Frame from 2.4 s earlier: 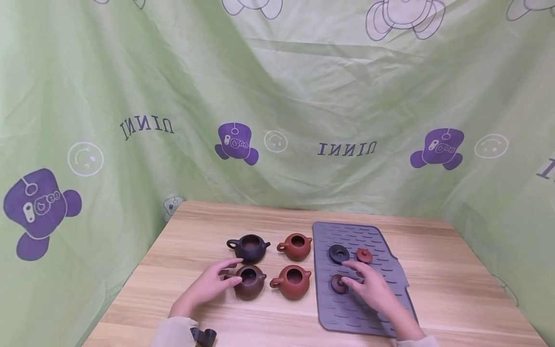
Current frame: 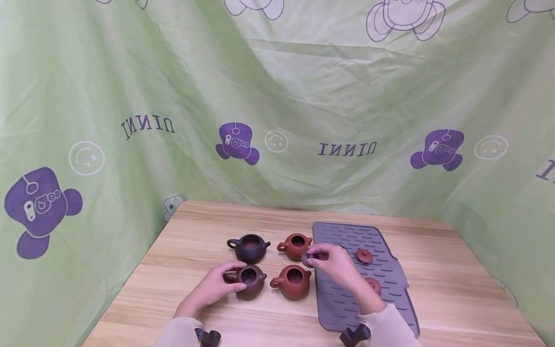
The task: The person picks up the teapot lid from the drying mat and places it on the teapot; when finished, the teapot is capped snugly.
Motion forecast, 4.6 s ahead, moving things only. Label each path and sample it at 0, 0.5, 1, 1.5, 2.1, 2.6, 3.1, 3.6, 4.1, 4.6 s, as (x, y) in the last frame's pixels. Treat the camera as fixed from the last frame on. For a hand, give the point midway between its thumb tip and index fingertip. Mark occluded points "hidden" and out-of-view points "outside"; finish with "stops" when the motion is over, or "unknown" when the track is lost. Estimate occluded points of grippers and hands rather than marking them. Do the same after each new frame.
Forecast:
purple-brown teapot lid: (310, 259) (280, 261) (255, 270) (250, 274) stops
left hand: (245, 277) (246, 278) (246, 277) (245, 277) (245, 277) (245, 276) (244, 276) (245, 276) (257, 267) (278, 269)
right hand: (308, 260) (277, 262) (253, 271) (246, 274) (244, 275) (244, 276) (245, 275) (249, 272) (291, 255) (352, 265)

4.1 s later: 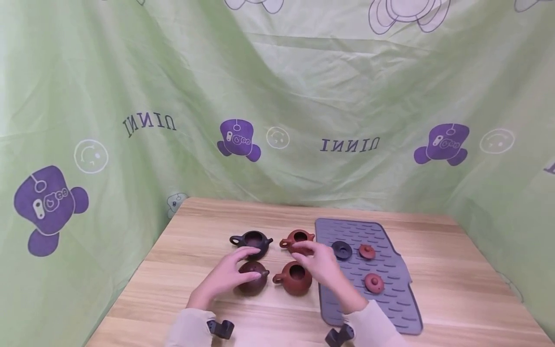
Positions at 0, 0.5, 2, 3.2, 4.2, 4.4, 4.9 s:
larger red teapot lid: (374, 282) (374, 282) (373, 282) (358, 274) (316, 264) (309, 265) (298, 270)
left hand: (260, 264) (280, 266) (295, 275) stops
right hand: (293, 252) (354, 261) (377, 284) (360, 275) (317, 265) (310, 266) (300, 270)

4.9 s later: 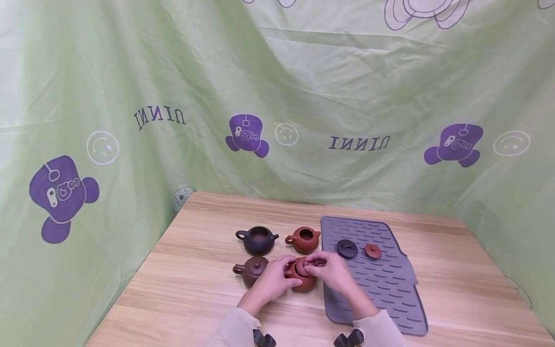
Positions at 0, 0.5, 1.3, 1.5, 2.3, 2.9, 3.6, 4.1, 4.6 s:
left hand: (300, 271) (300, 271) (300, 271) (300, 271) (270, 244) (248, 235) (251, 237) stops
right hand: (306, 267) (304, 268) (303, 268) (304, 267) (339, 252) (352, 245) (350, 247) stops

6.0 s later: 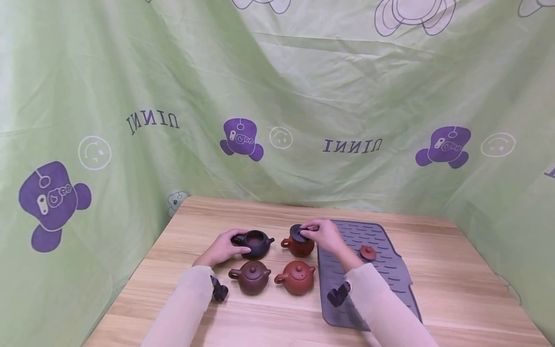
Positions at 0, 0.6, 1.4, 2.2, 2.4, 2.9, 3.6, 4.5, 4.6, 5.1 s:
black teapot lid: (300, 233) (270, 232) (254, 236) stops
left hand: (249, 243) (249, 242) (248, 242) (249, 242) (249, 242) (249, 242) (256, 231) (288, 233) (290, 234) (298, 238)
right hand: (302, 232) (271, 231) (254, 235) (254, 236) (253, 236) (254, 236) (283, 227) (350, 231) (354, 232) (373, 242)

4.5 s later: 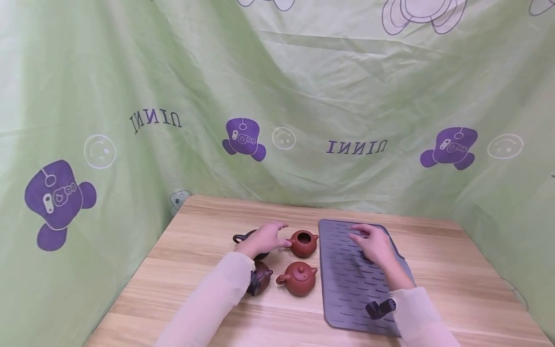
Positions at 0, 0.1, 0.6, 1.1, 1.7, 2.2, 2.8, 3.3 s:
small red teapot lid: (371, 255) (371, 255) (371, 255) (371, 255) (362, 247) (340, 237) (313, 234) (305, 237)
left hand: (290, 235) (292, 236) (300, 239) (301, 244) stops
right hand: (353, 233) (357, 235) (376, 245) (374, 254) (363, 247) (340, 237) (314, 233) (304, 235)

